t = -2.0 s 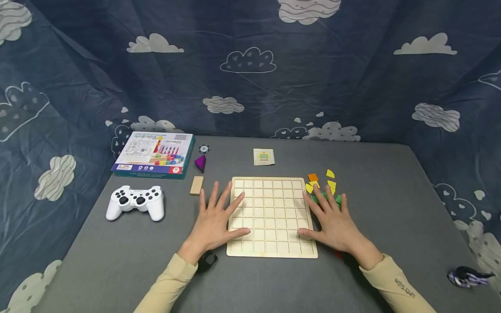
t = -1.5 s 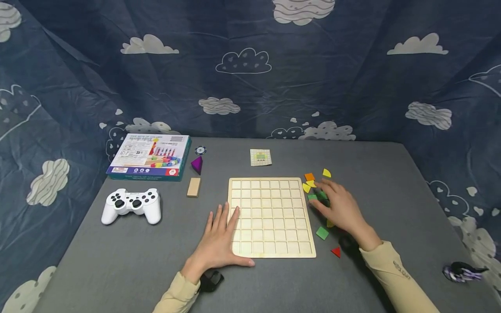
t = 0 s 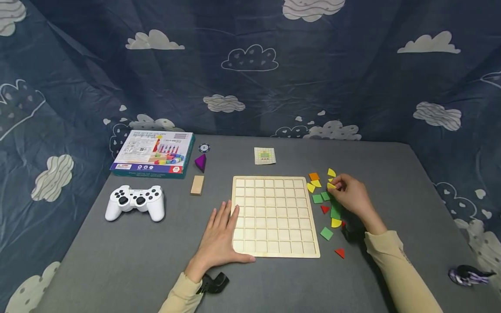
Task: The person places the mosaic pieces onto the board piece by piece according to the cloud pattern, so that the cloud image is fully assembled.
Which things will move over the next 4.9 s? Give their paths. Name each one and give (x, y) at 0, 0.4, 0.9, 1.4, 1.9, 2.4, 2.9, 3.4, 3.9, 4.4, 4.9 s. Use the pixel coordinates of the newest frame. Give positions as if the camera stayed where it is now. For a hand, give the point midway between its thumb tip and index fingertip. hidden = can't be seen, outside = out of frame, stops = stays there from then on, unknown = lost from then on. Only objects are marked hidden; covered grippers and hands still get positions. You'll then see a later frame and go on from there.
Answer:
yellow quarter-circle tile: (331, 186) (286, 189) (262, 191) stops
orange square tile: (314, 177) (314, 177) (314, 177) (314, 177) (314, 177) (314, 176) (313, 175) (315, 174) (287, 182) (270, 191) (270, 192)
right hand: (335, 187) (292, 190) (270, 189) (269, 190) (273, 189) (314, 172) (320, 177) (320, 174) (294, 183) (279, 190) (278, 189)

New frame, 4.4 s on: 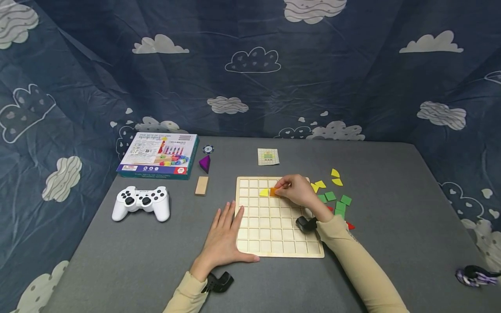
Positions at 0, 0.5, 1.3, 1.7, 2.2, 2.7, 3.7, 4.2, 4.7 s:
yellow quarter-circle tile: (335, 173) (335, 173) (335, 173) (334, 172) (334, 172) (334, 171) (285, 188) (282, 192) (282, 193)
right hand: (282, 190) (281, 189) (289, 189) (323, 172) (341, 172) (341, 172) (293, 189) stops

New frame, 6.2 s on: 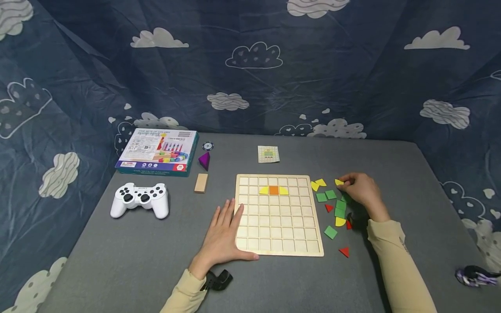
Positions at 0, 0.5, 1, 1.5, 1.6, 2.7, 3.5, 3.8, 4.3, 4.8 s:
yellow quarter-circle tile: (339, 183) (340, 182) (311, 183) (264, 195) (261, 196) (255, 200) stops
right hand: (346, 184) (347, 184) (314, 183) (273, 194) (270, 194) (266, 197) (325, 193) (328, 197) (328, 198) (318, 197)

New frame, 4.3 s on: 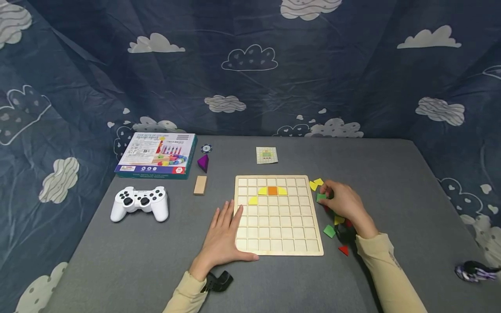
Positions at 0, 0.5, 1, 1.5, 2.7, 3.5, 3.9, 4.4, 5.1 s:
green square tile: (321, 197) (310, 196) (275, 199) (264, 200) stops
green square tile: (329, 194) (329, 194) (329, 194) (329, 194) (329, 194) (328, 193) (328, 193) (320, 191) (279, 200)
right hand: (326, 198) (316, 196) (284, 197) (271, 198) (285, 197) (337, 196) (338, 196) (328, 192) (287, 199)

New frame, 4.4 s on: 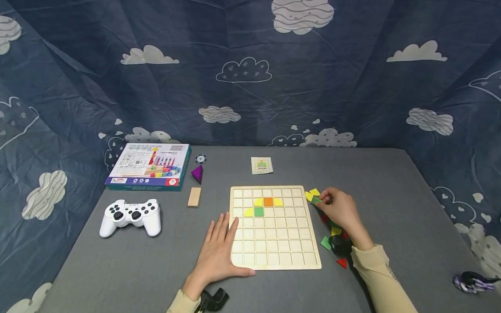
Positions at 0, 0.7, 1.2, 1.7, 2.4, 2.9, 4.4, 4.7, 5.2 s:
green square tile: (316, 200) (275, 210) (268, 212) stops
green square tile: (342, 207) (342, 207) (342, 207) (342, 207) (341, 206) (343, 207) (283, 209) (279, 210) (278, 210)
right hand: (324, 201) (283, 209) (277, 208) (284, 210) (344, 202) (348, 208) (292, 206) (288, 207) (286, 207)

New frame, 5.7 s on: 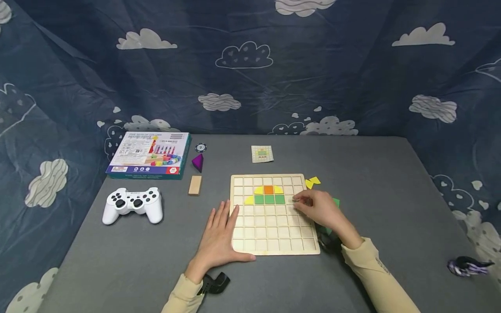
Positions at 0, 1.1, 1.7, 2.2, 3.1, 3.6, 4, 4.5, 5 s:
yellow quarter-circle tile: hidden (333, 217) (332, 215) (319, 214) (319, 211) (292, 196) (288, 200) stops
right hand: (301, 202) (342, 221) (338, 218) (334, 216) (324, 209) (299, 195) (296, 196) (298, 198) (321, 178)

